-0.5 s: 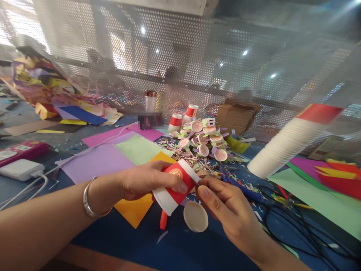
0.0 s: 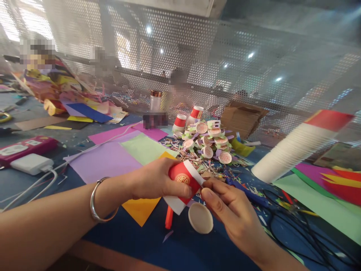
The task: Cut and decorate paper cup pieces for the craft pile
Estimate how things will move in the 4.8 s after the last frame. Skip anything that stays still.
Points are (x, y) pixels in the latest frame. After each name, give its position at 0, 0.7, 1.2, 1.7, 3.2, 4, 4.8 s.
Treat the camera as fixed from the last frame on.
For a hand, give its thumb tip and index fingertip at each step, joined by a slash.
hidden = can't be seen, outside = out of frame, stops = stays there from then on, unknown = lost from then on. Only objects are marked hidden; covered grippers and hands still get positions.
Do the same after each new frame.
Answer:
red and white paper cup: (183, 186) (184, 189) (184, 188) (185, 191) (185, 178) (180, 191) (178, 192)
left hand: (194, 196)/(189, 185) (201, 190)/(199, 191) (202, 185)/(201, 188) (202, 191)/(202, 189) (193, 192)/(188, 177) (201, 194)/(197, 191) (198, 199)/(192, 193)

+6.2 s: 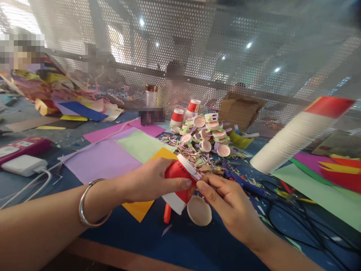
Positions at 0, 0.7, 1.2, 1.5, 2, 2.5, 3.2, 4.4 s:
red and white paper cup: (180, 184) (181, 186) (181, 187) (182, 189) (186, 193) (187, 198) (190, 205) (189, 208)
left hand: (195, 184)/(186, 185) (197, 181)/(183, 194) (200, 180)/(190, 189) (201, 180)/(188, 195) (201, 187)/(192, 196) (204, 192)/(192, 201) (204, 197)/(191, 206) (206, 201)/(191, 209)

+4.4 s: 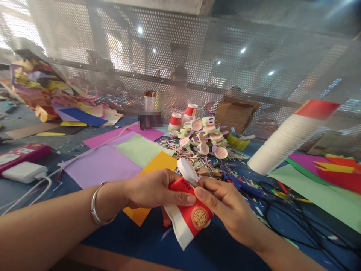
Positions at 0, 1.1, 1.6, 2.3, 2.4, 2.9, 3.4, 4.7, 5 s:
red and white paper cup: (188, 210) (187, 208) (188, 209) (188, 206) (188, 205) (194, 220) (194, 218) (194, 215) (195, 214)
small dark red snips: (197, 184) (198, 181) (198, 180) (198, 178) (198, 178) (199, 183) (197, 181) (195, 178) (195, 177)
left hand: (203, 202)/(190, 211) (200, 198)/(190, 209) (202, 197)/(191, 209) (205, 195)/(190, 207) (207, 193)/(190, 206) (214, 208)/(193, 216) (207, 203)/(192, 217) stops
right hand: (194, 188)/(200, 206) (196, 188)/(201, 207) (195, 187)/(197, 205) (196, 184)/(202, 205) (196, 184)/(203, 205) (192, 190)/(197, 204) (193, 186)/(195, 202) (191, 182)/(191, 197) (191, 180)/(191, 198)

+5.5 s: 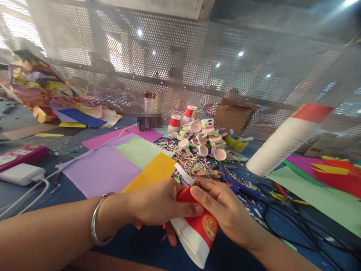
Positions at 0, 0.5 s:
red and white paper cup: (195, 226) (189, 201)
small dark red snips: (195, 182) (201, 175)
left hand: (208, 212)/(192, 226) (203, 185)/(193, 196)
right hand: (190, 188)/(194, 204) (203, 175)/(202, 191)

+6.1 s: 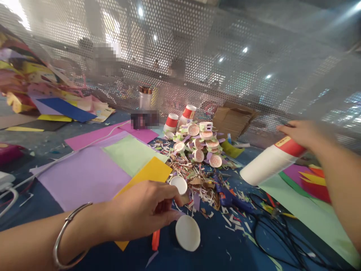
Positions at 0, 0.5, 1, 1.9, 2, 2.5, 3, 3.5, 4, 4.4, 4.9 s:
red and white paper cup: (289, 149) (296, 150) stops
white paper cup base: (188, 233) (188, 233) (188, 233) (188, 233) (188, 233) (188, 233) (188, 233) (192, 229) (195, 214) (195, 215) (196, 218)
white paper cup base: (178, 185) (178, 188) (179, 187) (194, 206) (193, 209) (193, 213) (186, 200) (173, 186) (170, 194) stops
small dark red snips: hidden (335, 105) (210, 193) (209, 197) (209, 198) (207, 201) (208, 195) (205, 212) (209, 203) (209, 204) (205, 202)
left hand: (179, 217)/(181, 212) (168, 182)/(171, 180) (171, 192)/(177, 189) (191, 201)/(186, 207) (191, 203)/(189, 209) (195, 223)/(189, 197) (191, 210)/(186, 190) (178, 195)/(173, 176) (184, 199)/(179, 173) (201, 223)/(200, 211) (199, 228)/(196, 204)
right hand: (272, 128)/(284, 131) (317, 116)/(302, 121) (209, 198)/(219, 204) (198, 198)/(198, 198) (197, 198)/(197, 201) (196, 200)/(197, 205) (195, 200)/(199, 200) (193, 218)/(198, 225) (197, 204)/(203, 212) (194, 204)/(201, 209) (193, 205)/(197, 209)

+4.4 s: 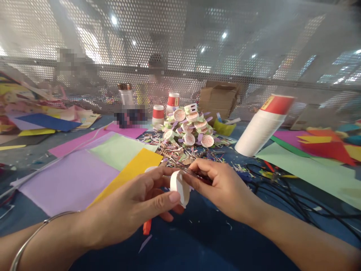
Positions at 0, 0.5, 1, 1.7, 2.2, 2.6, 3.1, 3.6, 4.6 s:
white paper cup base: (180, 188) (179, 189) (180, 185) (174, 173) (176, 181) (175, 181) (163, 166) (166, 170) (168, 172)
small dark red snips: (195, 175) (192, 176) (199, 168) (198, 168) (191, 168) (188, 168) (190, 169) (185, 177) (184, 177)
left hand: (182, 191)/(187, 184) (182, 197)/(181, 178) (186, 200)/(181, 174) (180, 190)/(174, 165) (178, 206)/(170, 174) (180, 203)/(173, 172) (171, 181)/(164, 156) (157, 180)/(175, 162) (169, 184)/(178, 168)
right hand: (179, 179)/(189, 183) (179, 180)/(185, 184) (185, 174)/(193, 175) (185, 173)/(187, 172) (186, 173)/(190, 179) (186, 173)/(190, 183) (186, 176)/(189, 182) (182, 184)/(186, 193) (184, 180)/(193, 193)

